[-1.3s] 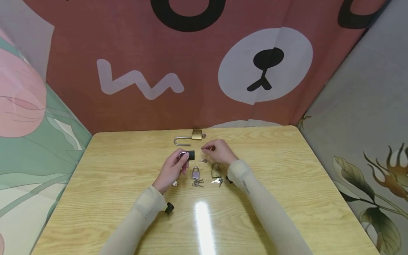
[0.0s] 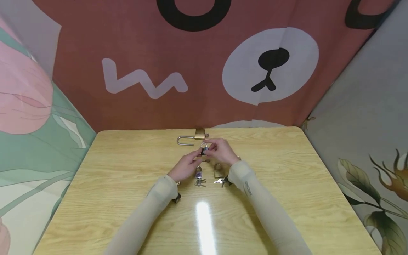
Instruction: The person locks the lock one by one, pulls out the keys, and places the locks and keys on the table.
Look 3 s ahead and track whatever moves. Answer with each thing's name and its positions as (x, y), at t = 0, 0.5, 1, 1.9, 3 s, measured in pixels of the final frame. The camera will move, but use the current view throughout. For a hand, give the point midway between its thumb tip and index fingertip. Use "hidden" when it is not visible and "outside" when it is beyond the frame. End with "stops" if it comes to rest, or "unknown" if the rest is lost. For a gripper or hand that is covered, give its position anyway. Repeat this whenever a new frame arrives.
left hand: (203, 153) (206, 156) (206, 156) (202, 163) (182, 178)
right hand: (204, 147) (205, 153) (204, 155) (207, 148) (204, 138)

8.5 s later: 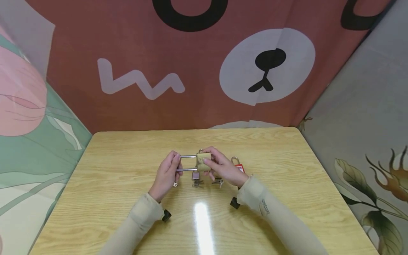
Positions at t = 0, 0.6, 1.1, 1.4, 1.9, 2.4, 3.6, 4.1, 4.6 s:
large brass padlock with long shackle: (198, 162) (198, 164) (198, 164) (198, 164) (198, 164) (196, 165) (192, 162) (189, 161) (192, 164)
silver key for the large brass padlock: hidden hidden hidden hidden hidden (212, 164) (223, 158) (224, 156) (222, 152)
right hand: (203, 157) (202, 160) (202, 160) (201, 160) (201, 161) (209, 156) (227, 163) (228, 157) (226, 153)

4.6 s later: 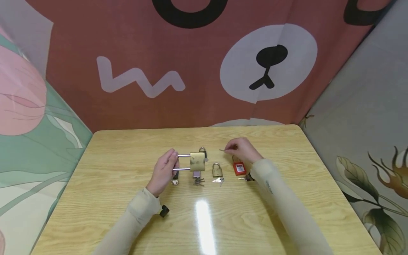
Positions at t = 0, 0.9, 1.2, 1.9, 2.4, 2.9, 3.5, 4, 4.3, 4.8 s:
large brass padlock with long shackle: (193, 162) (195, 164) (195, 163) (199, 154) (209, 142) (219, 136) (221, 136) (220, 138) stops
left hand: (179, 158) (181, 159) (182, 158) (192, 152) (208, 150) (216, 144) (219, 142) (219, 144) stops
right hand: (226, 151) (225, 153) (216, 147) (198, 152) (210, 131) (222, 125) (222, 132) (221, 134) stops

